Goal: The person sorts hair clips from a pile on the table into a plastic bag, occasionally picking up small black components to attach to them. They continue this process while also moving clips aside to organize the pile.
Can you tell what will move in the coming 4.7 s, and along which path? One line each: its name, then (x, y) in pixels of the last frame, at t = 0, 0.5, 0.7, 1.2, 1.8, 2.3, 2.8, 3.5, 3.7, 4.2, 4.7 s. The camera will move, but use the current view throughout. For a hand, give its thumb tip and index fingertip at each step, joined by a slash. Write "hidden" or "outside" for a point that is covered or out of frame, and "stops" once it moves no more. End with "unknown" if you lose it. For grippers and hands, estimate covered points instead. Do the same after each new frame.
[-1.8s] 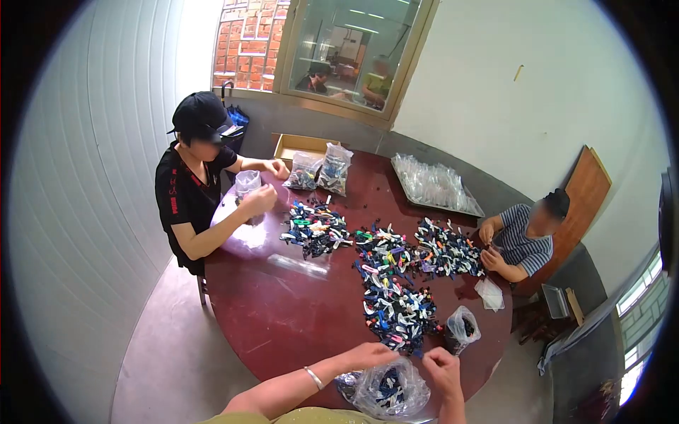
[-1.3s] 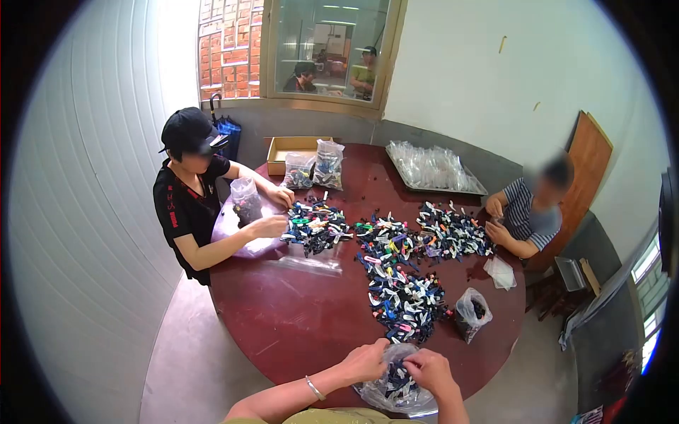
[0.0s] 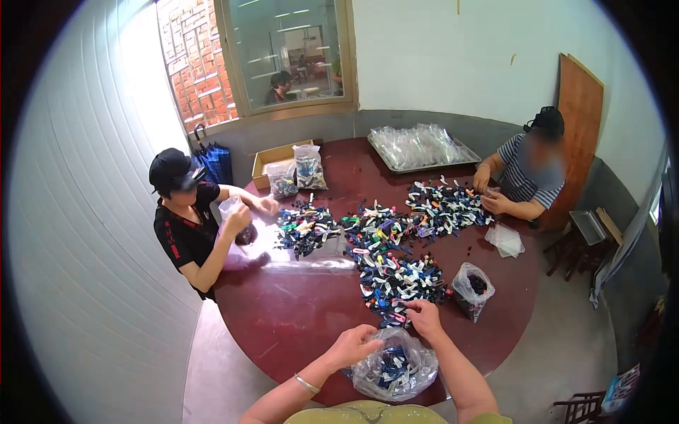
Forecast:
left hand: (380, 343)/(374, 332) (381, 345)/(374, 335) (384, 344)/(381, 335) (370, 342)/(369, 341) (376, 347)/(367, 331) (349, 366)/(359, 344) (367, 360)/(371, 359) (349, 324)/(348, 319) stops
right hand: (408, 312)/(408, 305) (416, 343)/(415, 340) (402, 366)/(403, 360) (417, 357)/(426, 337) (417, 350)/(414, 354) (409, 353)/(406, 361) (415, 346)/(413, 354) (385, 318)/(388, 297) (385, 319)/(383, 293) (397, 322)/(395, 312) (417, 301)/(415, 298)

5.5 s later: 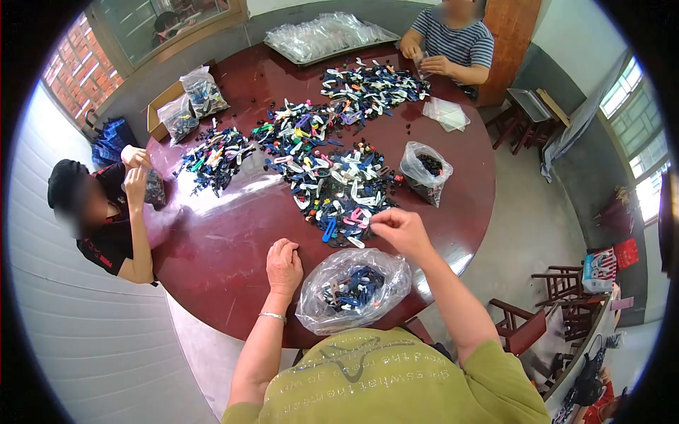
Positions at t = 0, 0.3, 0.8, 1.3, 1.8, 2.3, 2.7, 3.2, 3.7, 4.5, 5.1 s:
large pink hair clip: (350, 222) (350, 222) (350, 222) (350, 222) (351, 222) (347, 292) stops
large blue hair clip: (329, 230) (329, 230) (329, 230) (329, 230) (329, 230) (329, 227) (326, 233) (318, 224) (326, 212) (340, 215) (358, 219)
light pink hair clip: hidden hidden hidden hidden hidden (353, 222) (353, 222) hidden hidden (366, 216) (374, 219)
left hand: (294, 252)/(295, 247) (294, 252)/(295, 248) (294, 252)/(295, 248) (294, 253)/(295, 249) (296, 249)/(296, 244) (327, 237)/(321, 227) (322, 242)/(321, 235) (316, 241)/(315, 236) (319, 222)/(314, 216) (341, 218)/(340, 215) (341, 204)/(335, 178)
right hand: (374, 230)/(372, 224) (366, 220)/(373, 217) (377, 225)/(378, 228) (377, 238)/(376, 235) (360, 220)/(362, 218) (367, 249)/(364, 247) (357, 230)/(354, 223) (331, 223)/(330, 219) (340, 220)/(338, 216) (372, 229)/(374, 227) (364, 191)/(376, 166)

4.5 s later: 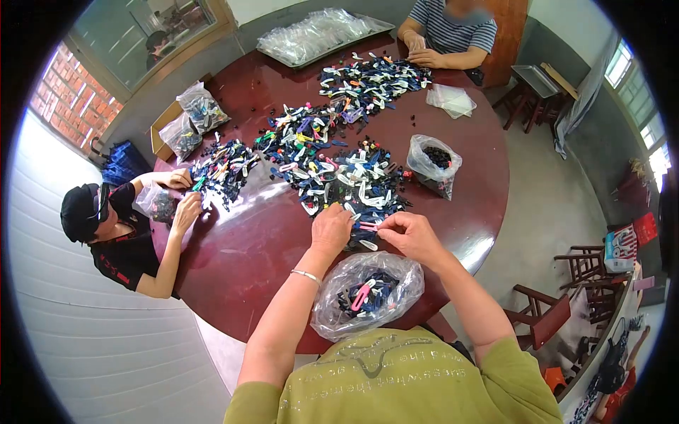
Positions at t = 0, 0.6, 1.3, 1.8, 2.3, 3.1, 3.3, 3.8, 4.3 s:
large blue hair clip: (350, 242) (363, 263) stops
light pink hair clip: (367, 226) (372, 251) stops
pile of mixed hair clips: (354, 188) (354, 192) (337, 199) (335, 205) (335, 202) (342, 206) (350, 216) stops
left hand: (351, 222)/(349, 219) (350, 207)/(341, 181) (328, 235)/(321, 215) (326, 239)/(315, 217) (341, 237)/(330, 215) (344, 241)/(332, 219) (336, 240)/(318, 218) (348, 270)/(330, 254) (344, 257)/(340, 251)
right hand: (381, 233)/(382, 231) (372, 192)/(382, 164) (342, 224)/(342, 194) (326, 186)/(333, 151) (334, 199)/(331, 177) (367, 228)/(358, 206) (377, 236)/(367, 218) (401, 275)/(384, 268) (380, 232)/(376, 227)

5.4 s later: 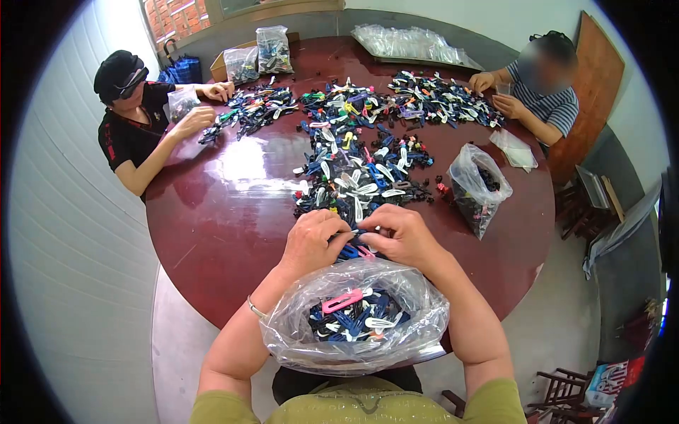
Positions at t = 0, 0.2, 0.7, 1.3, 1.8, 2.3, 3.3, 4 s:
left hand: (346, 237)/(344, 232) (346, 235)/(347, 226) (336, 222)/(334, 208) (339, 223)/(340, 208) (337, 226)/(336, 206) (324, 227)/(329, 200) (330, 225)/(331, 217) (325, 211)/(326, 205)
right hand: (365, 239)/(364, 229) (362, 235)/(364, 230) (384, 208)/(386, 212) (382, 219)/(382, 215) (363, 226)/(360, 210) (364, 226)/(360, 215) (360, 225)/(360, 219) (394, 258)/(390, 251)

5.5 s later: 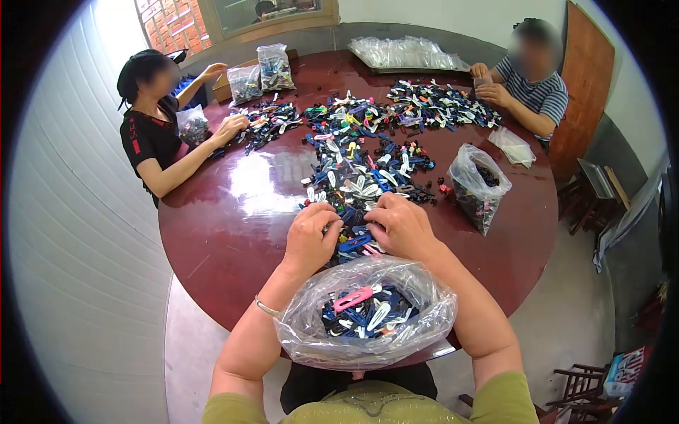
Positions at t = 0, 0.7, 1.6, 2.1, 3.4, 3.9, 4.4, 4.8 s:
large blue hair clip: (355, 243) (355, 243) (355, 243) (355, 243) (352, 225) (382, 233) (376, 308) (376, 308)
left hand: (339, 223)/(336, 222) (343, 228)/(343, 219) (343, 234)/(341, 224) (344, 237)/(343, 223) (340, 232)/(340, 219) (334, 221)/(331, 207) (339, 232)/(341, 218) (340, 234)/(341, 220)
right hand: (369, 230)/(370, 223) (375, 213)/(377, 215) (381, 226)/(384, 222) (387, 214)/(385, 218) (367, 226)/(370, 224) (400, 233)/(397, 228) (370, 235)/(367, 225) (379, 219)/(383, 215)

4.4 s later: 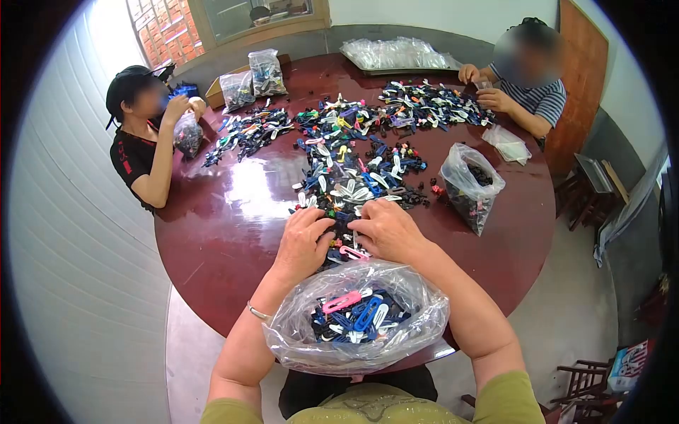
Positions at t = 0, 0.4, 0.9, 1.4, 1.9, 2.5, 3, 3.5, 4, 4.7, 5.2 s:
dark snap hair clip: hidden hidden hidden hidden hidden (362, 210) (371, 212) (346, 221) (373, 271) hidden hidden
left hand: (330, 236)/(331, 223) (331, 239)/(331, 225) (340, 244)/(341, 225) (339, 245)/(336, 230) (345, 241)/(341, 225) (343, 240)/(340, 232) (339, 235)/(335, 230) (340, 235)/(338, 230) (341, 242)/(337, 215) stops
right hand: (361, 239)/(357, 229) (368, 222)/(373, 219) (374, 233)/(372, 229) (369, 229)/(373, 224) (376, 243)/(371, 236) (367, 217)/(368, 216) (383, 198)/(382, 196) (355, 232)/(354, 221) (375, 258)/(375, 252) (370, 228)/(372, 223) (399, 197)/(393, 190)

